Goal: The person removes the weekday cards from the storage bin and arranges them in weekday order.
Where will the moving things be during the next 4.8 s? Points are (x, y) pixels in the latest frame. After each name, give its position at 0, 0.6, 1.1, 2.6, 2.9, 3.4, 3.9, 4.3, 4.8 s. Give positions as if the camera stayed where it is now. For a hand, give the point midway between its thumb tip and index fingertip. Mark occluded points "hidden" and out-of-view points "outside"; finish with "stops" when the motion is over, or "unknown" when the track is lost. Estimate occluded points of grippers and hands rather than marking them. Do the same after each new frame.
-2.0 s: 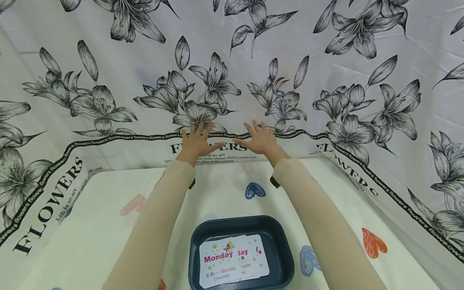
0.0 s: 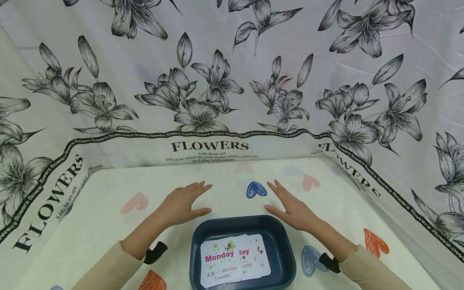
white Monday card: (221, 262) (221, 262) (221, 262) (227, 261) (227, 260) (227, 261) (226, 262) (227, 262) (228, 255)
left hand: (206, 199) (222, 223) (225, 230) (221, 266) (222, 266) (221, 267) (221, 268) (222, 268) (224, 259)
right hand: (263, 196) (268, 214) (274, 224) (274, 234) stops

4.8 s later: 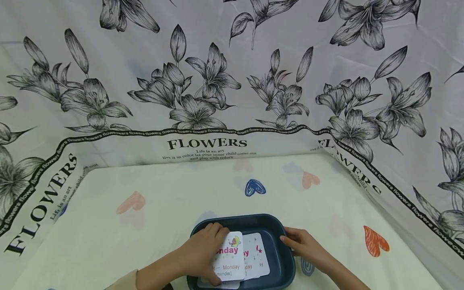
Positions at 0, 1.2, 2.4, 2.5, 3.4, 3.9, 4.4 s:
white Monday card: (226, 256) (238, 177) stops
left hand: (222, 260) (233, 177) (231, 173) (231, 171) (229, 176) (230, 203) (230, 231)

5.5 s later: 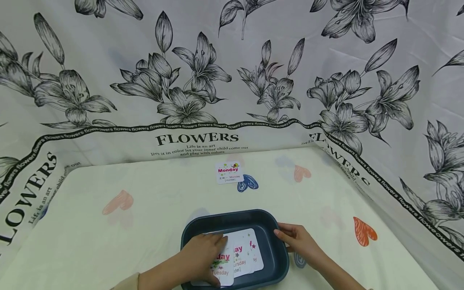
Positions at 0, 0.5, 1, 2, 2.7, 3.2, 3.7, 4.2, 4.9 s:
white Tuesday card: (220, 264) (220, 264) (219, 263) (219, 261) (218, 256) (214, 230) (200, 195) (199, 184) (200, 174)
left hand: (220, 266) (221, 267) (221, 267) (218, 265) (219, 259) (214, 231) (200, 196) (198, 185) (198, 174)

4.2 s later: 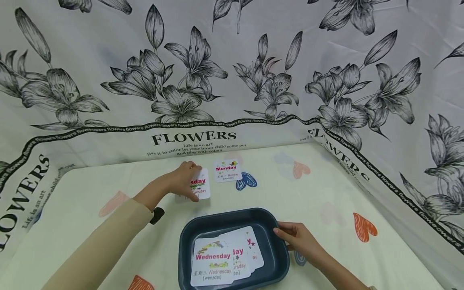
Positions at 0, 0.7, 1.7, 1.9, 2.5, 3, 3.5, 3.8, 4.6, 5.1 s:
white Tuesday card: (196, 184) (197, 173) (199, 173) (198, 173) (197, 174) stops
left hand: (195, 185) (195, 174) (196, 174) (197, 174) (206, 175) (210, 197) (214, 216) (217, 234) (222, 270) (219, 265)

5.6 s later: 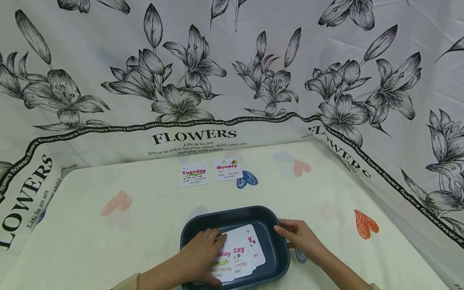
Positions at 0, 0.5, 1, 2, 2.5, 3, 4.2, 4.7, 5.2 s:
white Wednesday card: (219, 259) (219, 260) (218, 258) (212, 231) (189, 205) (160, 193) (162, 177) stops
left hand: (221, 264) (220, 264) (220, 260) (215, 233) (191, 208) (161, 194) (163, 178) stops

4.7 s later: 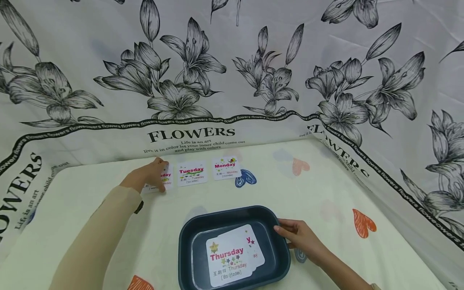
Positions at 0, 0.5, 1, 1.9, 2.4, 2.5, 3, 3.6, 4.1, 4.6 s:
left hand: (161, 178) (160, 178) (160, 178) (178, 180) (206, 198) (211, 205) (227, 250) (229, 263) stops

